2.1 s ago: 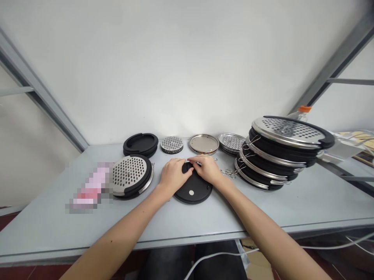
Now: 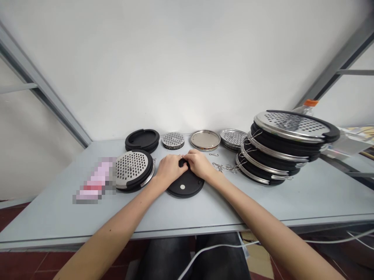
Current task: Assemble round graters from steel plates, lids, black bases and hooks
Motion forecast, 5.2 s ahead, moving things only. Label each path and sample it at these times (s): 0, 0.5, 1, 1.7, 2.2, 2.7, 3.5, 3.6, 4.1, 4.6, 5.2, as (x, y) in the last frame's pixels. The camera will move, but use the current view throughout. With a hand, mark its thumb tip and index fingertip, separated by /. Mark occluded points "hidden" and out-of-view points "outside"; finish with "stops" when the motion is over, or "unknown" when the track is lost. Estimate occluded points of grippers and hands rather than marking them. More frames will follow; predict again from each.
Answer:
left hand: (184, 163)/(184, 159) (184, 163)/(185, 159) (185, 164)/(186, 157) (185, 164)/(186, 157) (185, 163)/(187, 156) (185, 163)/(186, 158) (185, 162)/(185, 156) (185, 162)/(185, 156) (186, 163)/(186, 156) (186, 163)/(188, 157) (182, 157)/(183, 147)
right hand: (188, 159)/(182, 161) (188, 158)/(183, 162) (189, 159)/(183, 162) (190, 160)/(184, 162) (191, 159)/(185, 161) (191, 159)/(185, 161) (190, 158)/(184, 157) (191, 158)/(184, 159) (190, 158)/(187, 161) (193, 158)/(187, 159) (193, 157)/(188, 155)

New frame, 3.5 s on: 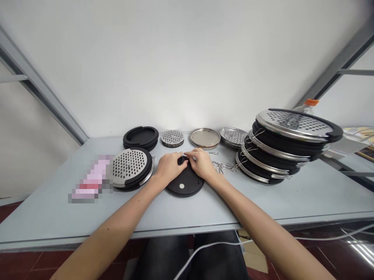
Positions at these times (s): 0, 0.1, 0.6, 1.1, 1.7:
left hand: (185, 161)/(185, 154) (185, 161)/(185, 154) (186, 161)/(186, 155) (186, 161)/(188, 156) (182, 156)/(183, 145)

